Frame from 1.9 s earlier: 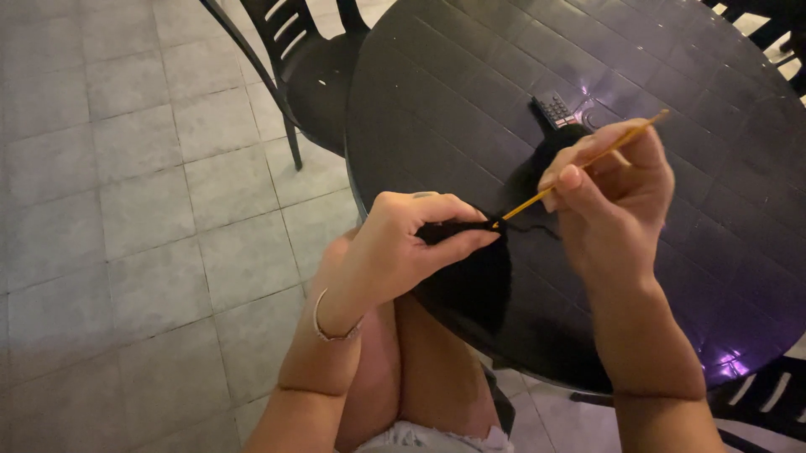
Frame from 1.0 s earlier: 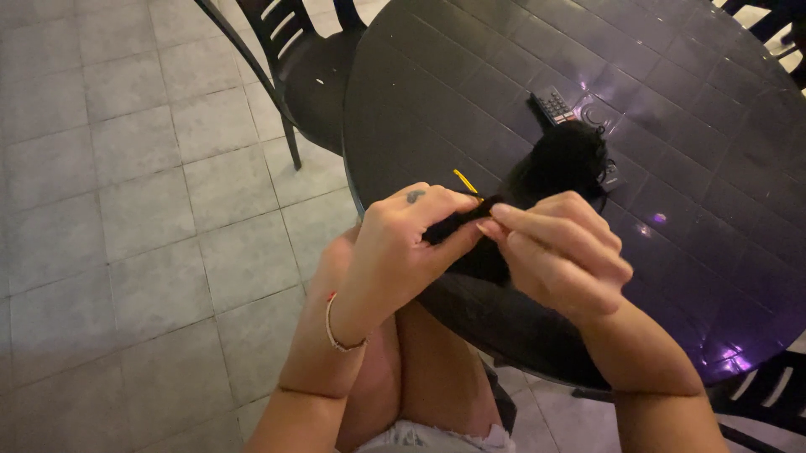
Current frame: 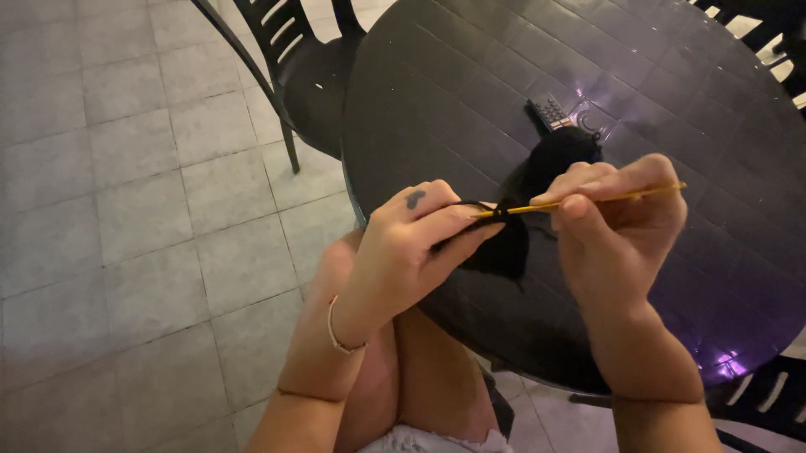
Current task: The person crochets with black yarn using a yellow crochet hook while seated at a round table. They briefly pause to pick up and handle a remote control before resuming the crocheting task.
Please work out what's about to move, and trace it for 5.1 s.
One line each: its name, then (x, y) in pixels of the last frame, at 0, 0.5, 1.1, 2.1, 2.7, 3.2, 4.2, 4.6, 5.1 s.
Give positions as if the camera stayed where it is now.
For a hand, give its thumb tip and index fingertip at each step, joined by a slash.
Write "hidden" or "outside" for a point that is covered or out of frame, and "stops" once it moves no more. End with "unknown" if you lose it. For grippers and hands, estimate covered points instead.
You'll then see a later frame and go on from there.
yellow crochet hook: (579, 201) (528, 240) (567, 211) (585, 205) (490, 224) (598, 200) (548, 241) (578, 217) (553, 210)
black crocheted piece: (496, 249) (508, 269) (449, 352) (464, 290) (479, 257) (494, 260) (509, 273) (474, 333) (442, 359)
left hand: (495, 225)/(491, 211) (501, 235)/(510, 204) (477, 314)/(494, 314) (480, 247)/(478, 239) (482, 227)/(470, 213) (485, 229)/(479, 226) (501, 242)/(510, 201) (492, 292)/(459, 289) (466, 324)/(454, 327)
right hand: (567, 204)/(590, 200) (511, 246)/(542, 259) (570, 215)/(572, 207) (566, 202)/(589, 200) (482, 237)/(504, 254) (590, 193)/(615, 192) (544, 238)/(565, 239) (583, 215)/(590, 205) (560, 196)/(565, 198)

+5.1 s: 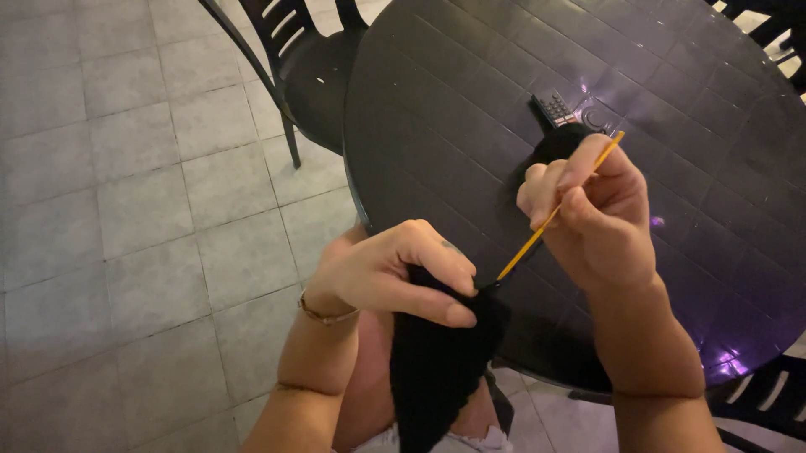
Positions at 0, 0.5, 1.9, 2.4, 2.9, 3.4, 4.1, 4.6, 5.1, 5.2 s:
yellow crochet hook: (558, 208) (553, 208) (589, 223) (587, 226) (548, 246) (581, 215) (529, 201) (588, 239) (498, 249) (503, 231)
black crocheted piece: (445, 359) (469, 311) (502, 265) (497, 239) (513, 275) (460, 347) (452, 312) (465, 288) (472, 263) (477, 248)
left hand: (469, 323)/(457, 326) (489, 266)/(487, 263) (485, 233)/(479, 239) (488, 219)/(492, 198) (506, 240)/(511, 208) (487, 306)/(472, 308) (480, 272)/(436, 272) (483, 246)/(483, 242) (488, 233)/(479, 222) (488, 230)/(480, 214)
right hand: (566, 194)/(570, 196) (555, 200)/(565, 199) (587, 230)/(615, 221) (585, 221)/(605, 221) (541, 255)/(562, 254) (581, 210)/(591, 205) (532, 188)/(543, 195) (565, 227)/(585, 236) (492, 252)/(507, 258) (492, 233)/(513, 251)

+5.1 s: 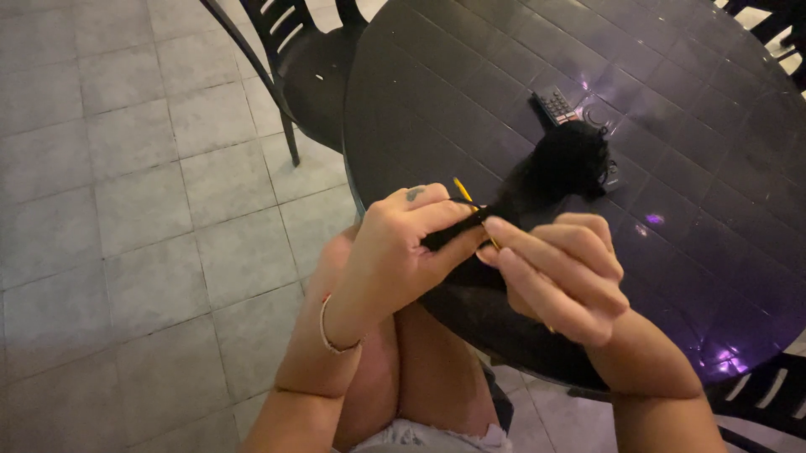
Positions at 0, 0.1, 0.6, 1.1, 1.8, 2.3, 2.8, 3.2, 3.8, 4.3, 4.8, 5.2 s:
yellow crochet hook: (499, 248) (503, 230) (605, 203) (586, 227) (579, 222) (549, 205) (532, 188) (535, 182) (412, 118) (227, 101) (283, 200) (149, 240)
black crocheted piece: (472, 262) (477, 247) (496, 261) (492, 234) (490, 325) (444, 354) (478, 298) (468, 283) (382, 253) (288, 263) (314, 331) (287, 345)
black remote control: (559, 112) (559, 112) (559, 112) (559, 112) (559, 112) (559, 112) (559, 112) (559, 112) (559, 112) (614, 159) (592, 169) (625, 146)
left hand: (488, 231)/(479, 221) (488, 228)/(480, 213) (481, 227)/(474, 228) (487, 210)/(484, 192) (498, 283)/(475, 277) (465, 311)/(469, 315) (497, 261)/(475, 258) (458, 204)/(448, 240) (325, 165)/(318, 215) (182, 170)/(236, 212) (257, 205)/(264, 249) (196, 227)/(234, 291)
right hand: (493, 251)/(508, 257) (493, 232)/(514, 250) (606, 201)/(626, 195) (580, 221)/(594, 226) (586, 225)/(598, 211) (556, 191)/(560, 192) (538, 171)/(548, 181) (509, 211)/(478, 182) (558, 198)/(567, 207) (566, 217)/(564, 219) (577, 158)/(620, 138) (605, 136)/(616, 131)

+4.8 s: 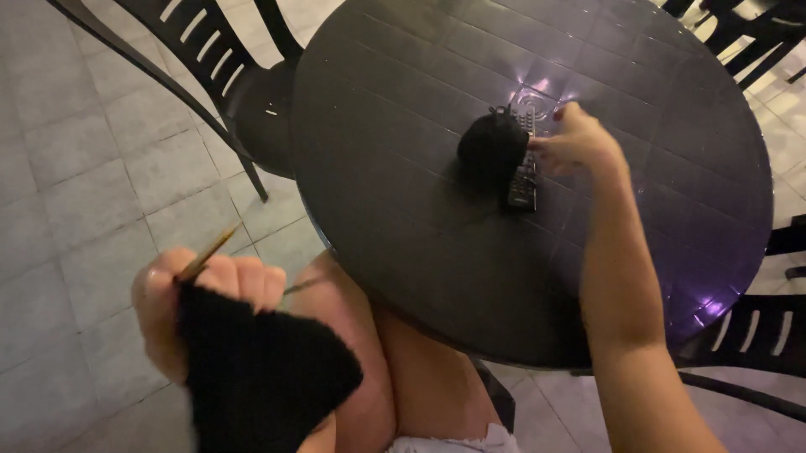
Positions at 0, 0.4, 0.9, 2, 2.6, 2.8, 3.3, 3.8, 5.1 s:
yellow crochet hook: (208, 253) (69, 318) hidden (229, 166) (239, 174) (243, 174) (249, 173) (248, 175) (263, 165)
black crocheted piece: (258, 371) (232, 390) (232, 359) (273, 380) (276, 387) (281, 386) (283, 383) (285, 383) (292, 370)
black remote control: (524, 164) (553, 136) (616, 130) (605, 144) (617, 117) (618, 112) (614, 116) (623, 111) (670, 140)
left hand: (177, 264)/(200, 302) (117, 297)/(171, 349) (12, 286)/(31, 318) (177, 226)/(213, 286) (176, 235)/(224, 290) (194, 236)/(220, 299) (203, 236)/(217, 293) (186, 238)/(214, 292) (207, 229)/(222, 288)
right hand: (515, 153)/(552, 128) (539, 128)/(548, 121) (646, 99)/(627, 86) (591, 132)/(574, 91) (609, 103)/(583, 68) (607, 100)/(582, 65) (604, 104)/(580, 69) (613, 97)/(577, 44) (653, 116)/(585, 36)

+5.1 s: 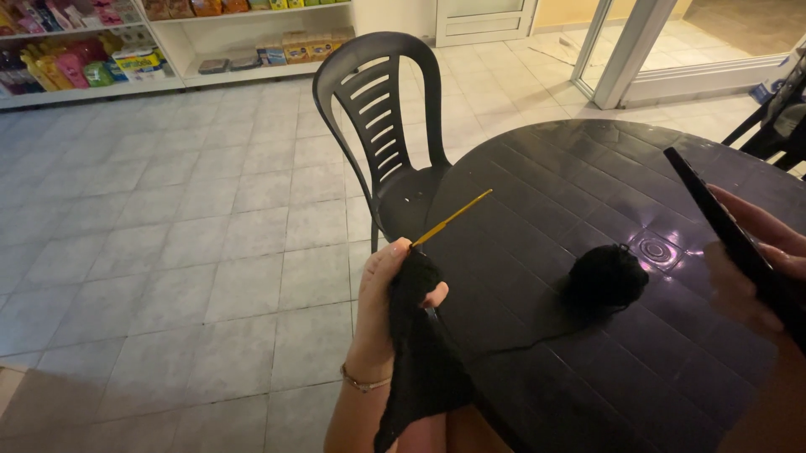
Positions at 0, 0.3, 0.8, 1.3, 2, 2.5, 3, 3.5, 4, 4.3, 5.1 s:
yellow crochet hook: (452, 218) (452, 218) (452, 218) (452, 220) (451, 219) (456, 219) (472, 222) stops
black remote control: (743, 249) (727, 258) (712, 264) (692, 264) (690, 282) (787, 257) (795, 253) (769, 278) (766, 299) (666, 361) (721, 257)
left hand: (408, 245)/(397, 285) (397, 245)/(409, 278) (408, 243)/(399, 284) (406, 244)/(399, 284) (406, 245)/(401, 285) (406, 244)/(405, 281) (423, 246)/(417, 289) (422, 246)/(415, 287) (422, 247)/(420, 286) (423, 247)/(416, 288) (417, 250)/(413, 288)
right hand: (761, 256)/(703, 190) (745, 252)/(684, 189) (718, 255)/(660, 198) (685, 246)/(626, 210) (676, 240)/(630, 232) (768, 332)/(781, 354) outside outside/(753, 213) outside/(736, 234) (727, 432)/(648, 289) (695, 275)/(674, 207)

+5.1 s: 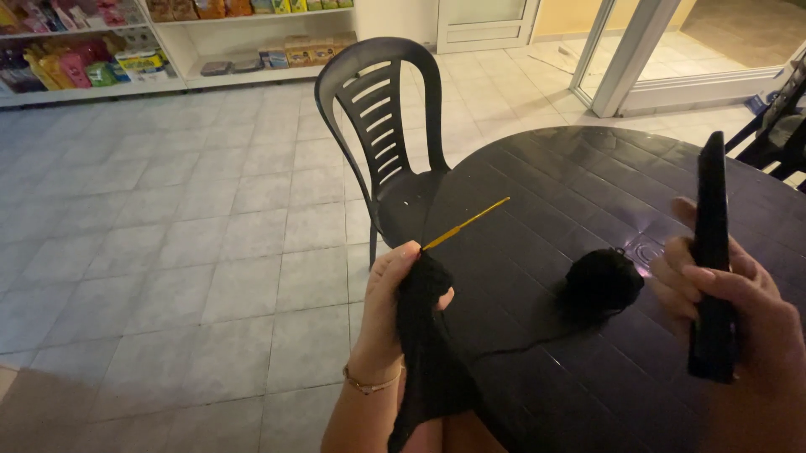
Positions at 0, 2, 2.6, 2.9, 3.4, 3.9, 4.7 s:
yellow crochet hook: (466, 224) (456, 218) (436, 223) (433, 223) (560, 300) (611, 350) (636, 373)
black crocheted piece: (431, 360) (418, 338) (400, 343) (402, 334) (487, 345) (522, 393) (560, 406)
black remote control: (713, 257) (627, 16) (405, 58) (422, 83) (499, 178) (559, 215) (602, 224)
left hand: (417, 247)/(412, 286) (403, 242)/(395, 279) (383, 248)/(371, 286) (376, 252)/(363, 291) (494, 325)/(497, 304) (537, 339)/(542, 336) (558, 377)/(548, 365)
right hand: (688, 274)/(669, 208) outside outside/(339, 3) (363, 30)/(379, 44) (506, 174)/(462, 151) (566, 221)/(516, 183) (608, 228)/(564, 183)

